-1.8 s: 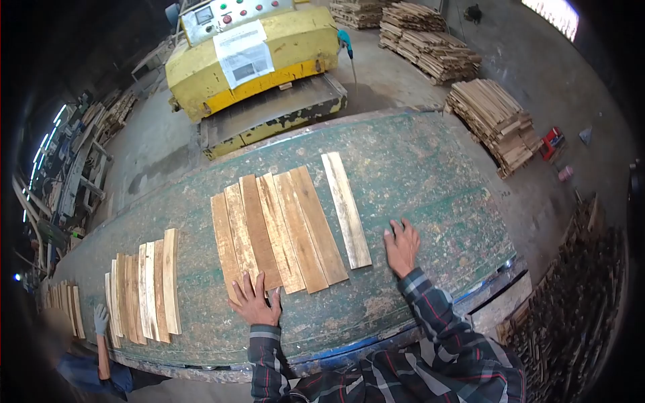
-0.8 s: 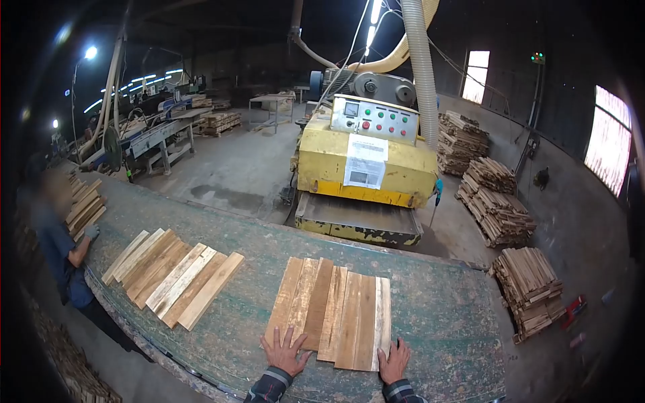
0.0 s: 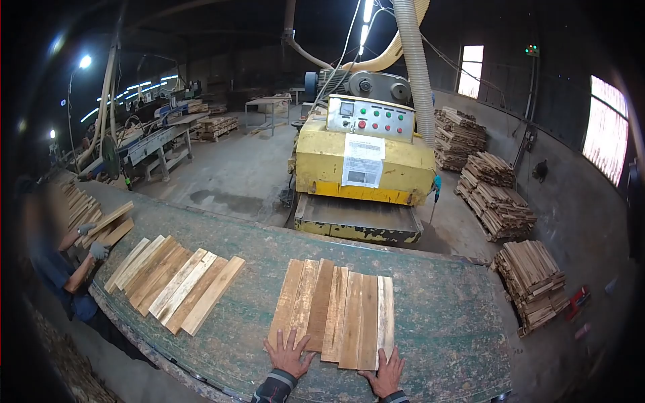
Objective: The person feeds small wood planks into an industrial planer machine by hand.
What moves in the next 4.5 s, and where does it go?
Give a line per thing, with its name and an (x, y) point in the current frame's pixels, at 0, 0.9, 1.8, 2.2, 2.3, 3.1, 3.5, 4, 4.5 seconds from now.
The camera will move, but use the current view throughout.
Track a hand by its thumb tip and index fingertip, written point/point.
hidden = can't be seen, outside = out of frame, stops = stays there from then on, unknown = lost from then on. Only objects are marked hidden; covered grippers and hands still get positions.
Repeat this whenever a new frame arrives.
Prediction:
batch of wood planks: (333, 313) (334, 313) (336, 314) (335, 317) (335, 317) (352, 212) (357, 211) stops
single light wood plank: (214, 295) (214, 295) (214, 295) (214, 295) (214, 295) (214, 295) (214, 295) (218, 289) (312, 289)
left hand: (314, 355)/(307, 338) (314, 357)/(308, 339) (316, 362)/(299, 333) (324, 369)/(309, 332) (325, 365)/(311, 332) (330, 215)/(322, 203) (263, 334)/(254, 320) (201, 311)/(188, 294) (301, 315)/(296, 295)
right hand: (357, 372)/(382, 350) (357, 373)/(382, 351) (352, 376)/(377, 347) (346, 372)/(362, 341) (347, 369)/(361, 342) (372, 226)/(376, 216) (370, 331)/(380, 333) (326, 354)/(331, 340) (328, 352)/(333, 338)

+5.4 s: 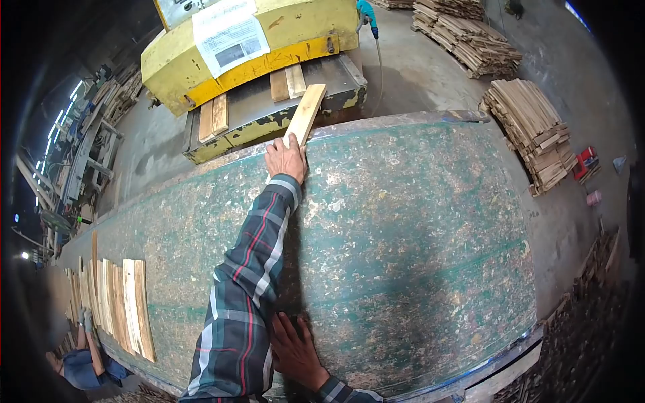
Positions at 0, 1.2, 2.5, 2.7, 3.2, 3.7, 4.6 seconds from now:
single light wood plank: (303, 119) (202, 177) (168, 285) (156, 273) (151, 317) (168, 316) (327, 327)
batch of wood planks: (124, 305) (124, 305) (135, 308) (144, 302) (143, 302) (156, 299) (260, 278)
left hand: (303, 148)/(291, 135) (211, 203)/(198, 193) (127, 329)/(116, 323) (110, 320)/(102, 318) (118, 320)/(114, 320) (131, 316)/(125, 314) (261, 361)/(225, 322)
right hand: (270, 350)/(267, 328) (263, 349)/(262, 328) (189, 321)/(200, 297) (176, 306)/(179, 284) (177, 351)/(175, 335) (188, 351)/(200, 335) (321, 376)/(352, 339)

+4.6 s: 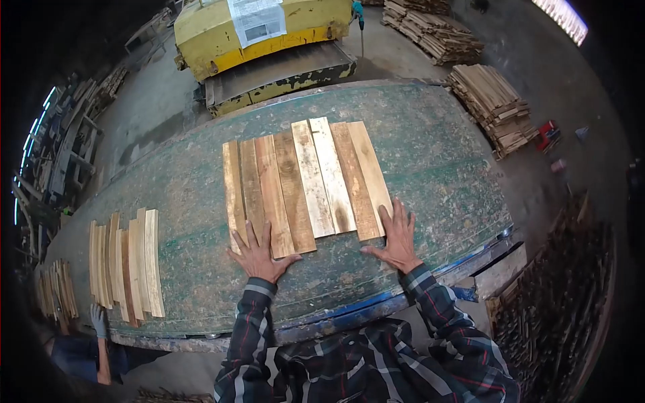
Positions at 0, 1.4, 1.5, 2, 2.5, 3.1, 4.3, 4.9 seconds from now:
single light wood plank: (371, 173) (314, 40) (314, 40) hidden hidden hidden hidden hidden
batch of wood planks: (294, 185) (267, 64) (267, 64) (267, 64) hidden hidden hidden hidden
batch of wood planks: (126, 265) (126, 265) (126, 265) (149, 265) (225, 258) (285, 222) (286, 197) (303, 175)
left hand: (300, 259)/(266, 224) (224, 214)/(214, 200) (218, 262)/(205, 250) (142, 293)/(126, 292) (139, 270)/(124, 262) (242, 237)/(212, 221) (273, 262)/(232, 236) (291, 200)/(251, 179)
right hand: (361, 251)/(381, 207) (326, 185)/(342, 184) (329, 208)/(347, 211) (295, 282)/(303, 285) (208, 289)/(212, 260) (317, 249)/(326, 216) (352, 259)/(371, 217) (340, 193)/(349, 165)

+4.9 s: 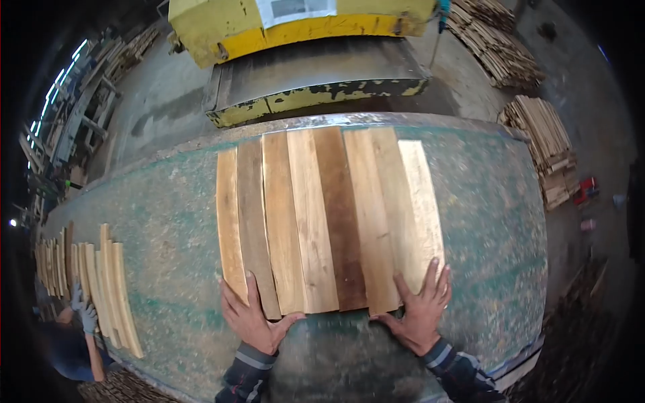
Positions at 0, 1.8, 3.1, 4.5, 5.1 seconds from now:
batch of wood planks: (106, 292) (114, 298) (304, 320) (310, 80) (304, 52)
left hand: (302, 312)/(246, 272) (99, 308)/(87, 305) (327, 387)/(281, 359) (275, 115)/(251, 93) outside/(246, 400)

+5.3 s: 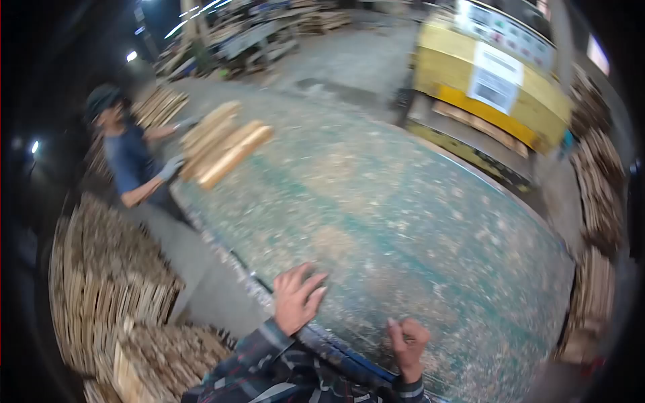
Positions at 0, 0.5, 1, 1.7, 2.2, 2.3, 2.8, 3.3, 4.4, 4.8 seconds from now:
batch of wood planks: (224, 146) (301, 225) (341, 250) (412, 258) (427, 246) (441, 229) (478, 131) (478, 131) hidden hidden
bundle of wood planks: hidden hidden hidden hidden hidden hidden hidden hidden (285, 177) (367, 230)
left hand: (321, 292)/(322, 275) (233, 201)/(222, 182) (291, 229)/(273, 206) (360, 314)/(370, 269) (389, 292)/(399, 252) (410, 270)/(417, 232) (426, 173)/(426, 156) (277, 284)/(269, 264) (269, 194)/(260, 178) (227, 138)/(220, 128)
right hand: (391, 322)/(397, 337) (289, 268)/(316, 252) (337, 297)/(356, 281) (397, 346)/(436, 324) (412, 310)/(432, 296) (433, 288)/(451, 274) (472, 229)/(475, 238) (384, 313)/(389, 323) (313, 224)/(335, 221) (358, 242)/(386, 248)

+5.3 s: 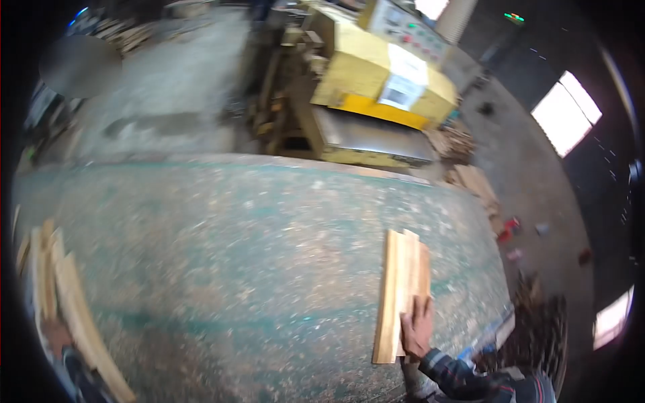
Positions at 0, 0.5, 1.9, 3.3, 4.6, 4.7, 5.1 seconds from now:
bundle of wood planks: (403, 294) (402, 294) (440, 299) (442, 298) (442, 292) stops
pair of tan wood planks: (68, 307) (73, 310) (381, 290) (336, 282) (336, 282) (336, 282) (338, 265)
pale mottled wood plank: hidden hidden (397, 273) (379, 305) (379, 310) (375, 305) (396, 300)
left hand: (56, 295)/(47, 296) (58, 292)/(43, 288) (391, 310)/(375, 295) (409, 327)/(403, 311) (385, 350)/(363, 344) (384, 342)/(365, 341) (376, 302)/(354, 286)
right hand: (403, 316)/(419, 299) (405, 316)/(420, 299) (452, 306)/(455, 290) (459, 332)/(465, 305) (470, 321)/(474, 305) (467, 322)/(472, 304) (465, 326)/(475, 300)

